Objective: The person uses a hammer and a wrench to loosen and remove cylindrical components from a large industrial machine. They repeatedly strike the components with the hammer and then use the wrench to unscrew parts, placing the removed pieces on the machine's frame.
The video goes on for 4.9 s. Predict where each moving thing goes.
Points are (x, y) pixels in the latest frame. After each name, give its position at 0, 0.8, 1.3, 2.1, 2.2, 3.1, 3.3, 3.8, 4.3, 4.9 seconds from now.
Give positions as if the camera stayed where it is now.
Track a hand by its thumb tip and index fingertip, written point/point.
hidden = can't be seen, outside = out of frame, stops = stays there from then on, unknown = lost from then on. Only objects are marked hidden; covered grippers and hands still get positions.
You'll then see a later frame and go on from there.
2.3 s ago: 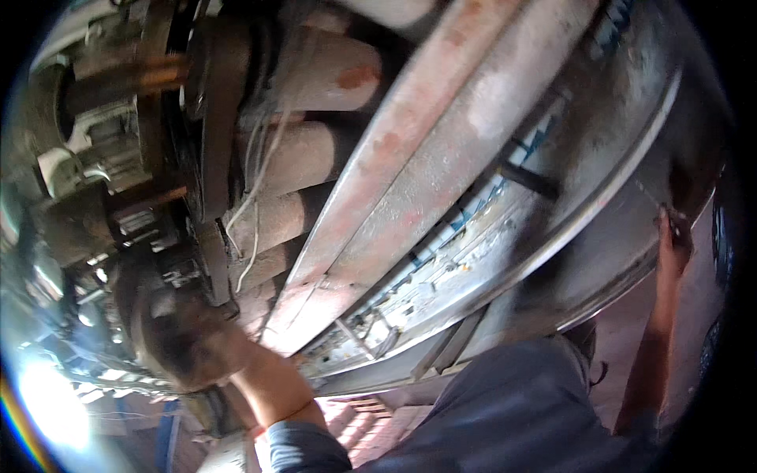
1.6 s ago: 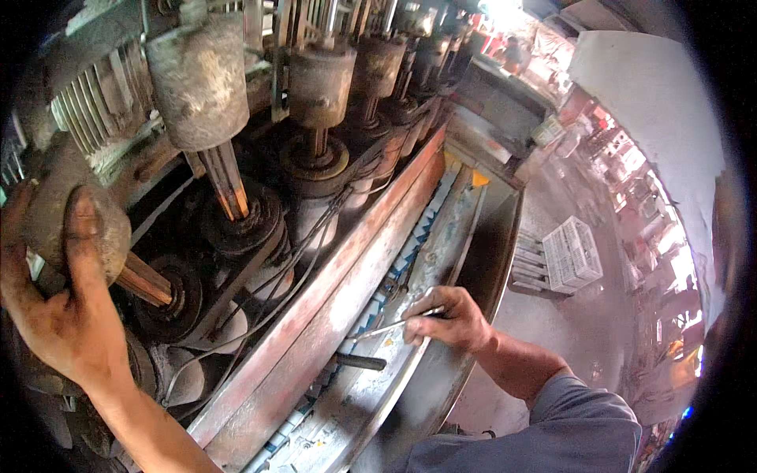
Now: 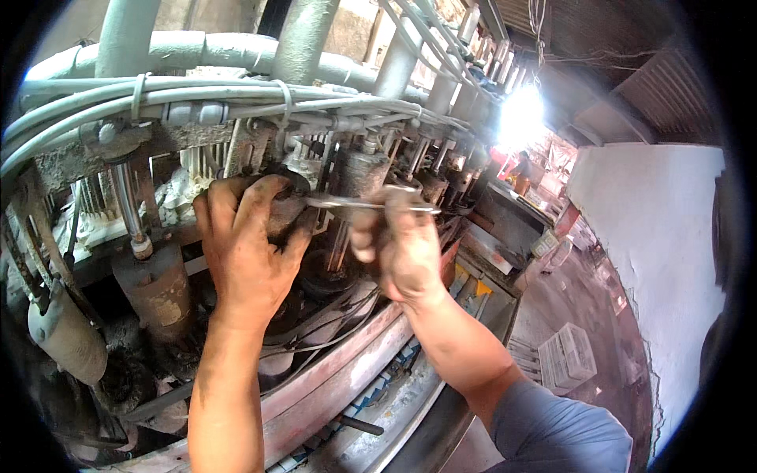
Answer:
steel open-ended wrench: (369, 205) (342, 190) (344, 246) (378, 229) (354, 244) (333, 166) (321, 163) (318, 166) (381, 181) (366, 229)
right hand: (395, 191)/(369, 192) (370, 182)/(348, 189) (309, 244)/(323, 220) (365, 231)/(357, 215) (325, 245)/(332, 225) (308, 190)/(328, 179) (301, 192)/(326, 182) (301, 189)/(315, 175) (348, 201)/(332, 201) (335, 230)/(340, 207)

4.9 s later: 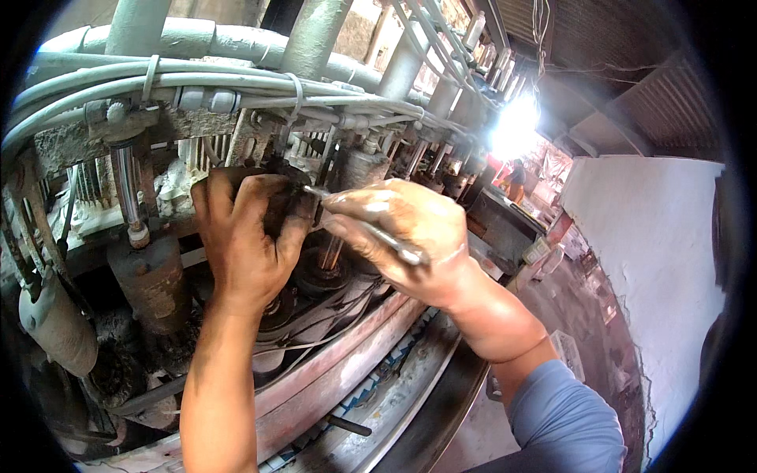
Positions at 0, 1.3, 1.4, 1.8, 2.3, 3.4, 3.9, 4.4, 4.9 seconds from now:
steel open-ended wrench: (367, 227) (333, 246) (310, 245) (379, 202) (329, 251) (330, 245) (382, 194) (335, 182) (369, 185)
right hand: (336, 227)/(342, 204) (328, 239)/(313, 208) (317, 238)/(305, 207) (373, 198)/(356, 194) (313, 253)/(309, 210) (310, 246)/(309, 211) (390, 185)/(371, 176) (313, 184)/(317, 172) (347, 179)/(336, 176)

